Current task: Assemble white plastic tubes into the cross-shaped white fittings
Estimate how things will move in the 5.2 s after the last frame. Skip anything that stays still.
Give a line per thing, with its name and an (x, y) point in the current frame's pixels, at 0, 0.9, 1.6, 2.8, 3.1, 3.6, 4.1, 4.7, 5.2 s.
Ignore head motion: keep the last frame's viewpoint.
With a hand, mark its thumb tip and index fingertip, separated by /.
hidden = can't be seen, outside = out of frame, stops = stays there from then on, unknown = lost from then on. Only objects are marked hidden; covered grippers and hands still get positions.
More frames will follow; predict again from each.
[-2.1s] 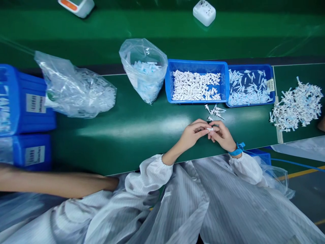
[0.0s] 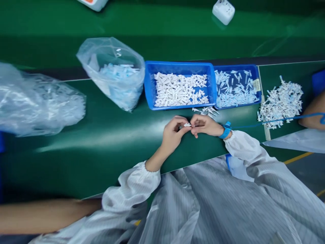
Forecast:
white cross-shaped fitting: (187, 125) (185, 118) (190, 121) (196, 127) (198, 129) (199, 129) (200, 129) (202, 130) (204, 131)
small translucent plastic tube: (192, 126) (194, 119) (194, 122) (206, 127) (204, 129) (205, 128) (205, 130) (205, 130) (208, 130)
left hand: (192, 126)/(188, 124) (187, 120)/(186, 117) (193, 122)/(193, 122) (198, 128)/(197, 127) (200, 130)/(199, 130) (201, 130)/(200, 129) (201, 132)/(202, 130) stops
right hand: (191, 133)/(194, 128) (193, 122)/(191, 121) (192, 124)/(192, 125) (204, 129)/(204, 129) (201, 132)/(202, 131) (205, 129)/(203, 126) (203, 131)/(202, 130) (203, 130)/(201, 131) (205, 133)/(203, 131)

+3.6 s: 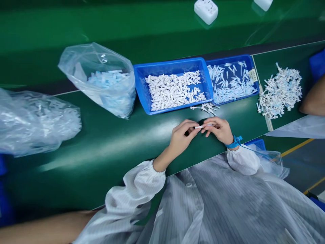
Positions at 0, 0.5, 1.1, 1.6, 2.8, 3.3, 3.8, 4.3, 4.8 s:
white cross-shaped fitting: (198, 127) (199, 128) (201, 128) (203, 129) (201, 120) hidden hidden hidden hidden
white cross-shaped fitting: hidden hidden hidden hidden hidden hidden hidden (193, 98) (203, 124)
small translucent plastic tube: hidden hidden hidden hidden hidden hidden hidden (231, 84) (209, 125)
left hand: (200, 129)/(200, 128) (201, 130)/(202, 128) (201, 130)/(202, 129) (202, 131)/(203, 129) (201, 123)/(202, 118) (199, 97)/(201, 90) (194, 91)/(199, 89) (192, 100)/(195, 96) (201, 127)/(203, 121)
right hand: (204, 127)/(202, 124) (203, 129)/(202, 129) (203, 128)/(201, 129) (205, 131)/(203, 129) (206, 123)/(203, 120) (223, 93)/(221, 88) (220, 89)/(216, 89) (234, 82)/(236, 82) (208, 127)/(207, 126)

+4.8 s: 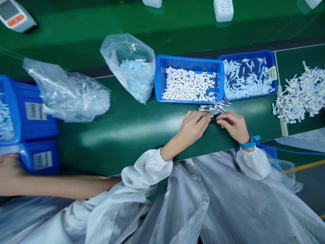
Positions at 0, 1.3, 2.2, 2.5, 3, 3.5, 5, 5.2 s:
white cross-shaped fitting: (212, 117) (209, 125) (209, 125) (209, 126) (209, 126) (209, 126) (209, 125) (208, 123)
small translucent plastic tube: (218, 119) (215, 123) (215, 123) (213, 123) stops
left hand: (209, 120)/(212, 115) (211, 128)/(212, 125) (211, 127)/(212, 125) (210, 127)/(211, 126) (212, 127)/(212, 126) (210, 127)/(212, 127) (212, 127)/(211, 126) (210, 125)/(212, 123)
right hand: (216, 121)/(215, 121) (212, 125)/(214, 119) (213, 124)/(214, 121) (212, 123)/(213, 122) (212, 123)/(214, 123) (212, 124)/(214, 124) (215, 126)/(211, 125) (213, 126)/(211, 127)

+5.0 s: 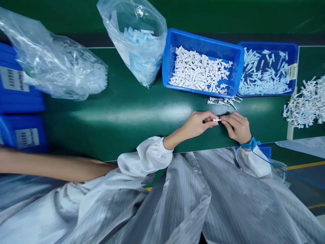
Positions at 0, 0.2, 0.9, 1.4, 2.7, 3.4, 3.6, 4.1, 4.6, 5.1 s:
white cross-shaped fitting: hidden hidden hidden hidden hidden hidden hidden (234, 83) (215, 117) (216, 118)
small translucent plastic tube: hidden hidden hidden hidden hidden hidden hidden (244, 90) (221, 119) (221, 117)
left hand: (219, 122)/(218, 122) (218, 121)/(219, 119) (215, 120)/(215, 121) (216, 119)/(214, 119) (207, 93)/(203, 88) (228, 81)/(224, 78) (223, 78)/(224, 74) (231, 101)/(233, 102) (216, 119)/(218, 117) (217, 121)/(219, 117)
right hand: (222, 122)/(218, 120) (221, 122)/(218, 123) (218, 122)/(215, 124) (216, 119)/(212, 124) (252, 86)/(250, 82) (247, 80)/(246, 79) (252, 77)/(248, 77) (249, 93)/(240, 92) (221, 124)/(216, 123) (222, 120)/(219, 120)

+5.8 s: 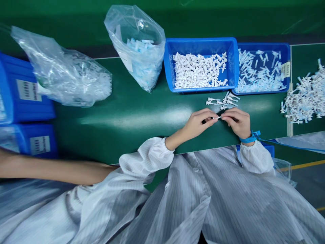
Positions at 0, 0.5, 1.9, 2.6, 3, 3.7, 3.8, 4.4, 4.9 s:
white cross-shaped fitting: (215, 118) (219, 118) (219, 115) (228, 103) hidden hidden hidden hidden hidden
small translucent plastic tube: (221, 117) (223, 117) (223, 115) (235, 104) hidden hidden hidden hidden hidden
white cross-shaped fitting: hidden hidden hidden hidden hidden hidden (213, 70) (211, 100) (212, 110)
small translucent plastic tube: hidden hidden hidden hidden hidden (255, 69) (254, 68) (231, 97) (219, 111)
left hand: (218, 121)/(219, 120) (220, 120)/(220, 121) (221, 116)/(219, 117) (217, 112)/(223, 107) (218, 81)/(219, 80) (217, 72)/(217, 73) (217, 73)/(214, 73) (214, 105)/(215, 94) (221, 115)/(211, 110)
right hand: (222, 117)/(219, 118) (223, 116)/(221, 118) (223, 114)/(219, 116) (239, 107)/(236, 103) (246, 86)/(246, 80) (250, 67)/(252, 65) (249, 68)/(251, 66) (233, 98)/(226, 98) (218, 113)/(215, 112)

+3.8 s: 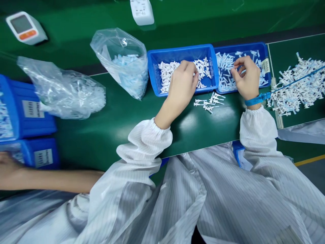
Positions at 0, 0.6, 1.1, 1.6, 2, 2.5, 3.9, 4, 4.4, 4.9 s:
white cross-shaped fitting: (194, 73) (196, 101) (197, 110) (200, 112) (200, 113) (201, 114) stops
small translucent plastic tube: (233, 66) (213, 96) (205, 110) (206, 111) stops
left hand: (199, 75)/(197, 76) (199, 105)/(199, 95) (205, 114)/(198, 111) (206, 115)/(201, 112) (207, 116)/(204, 113) (208, 119)/(205, 115) stops
right hand: (228, 67)/(231, 65) (215, 96)/(210, 98) (204, 113)/(201, 112) (206, 112)/(203, 112) (206, 111)/(204, 112) stops

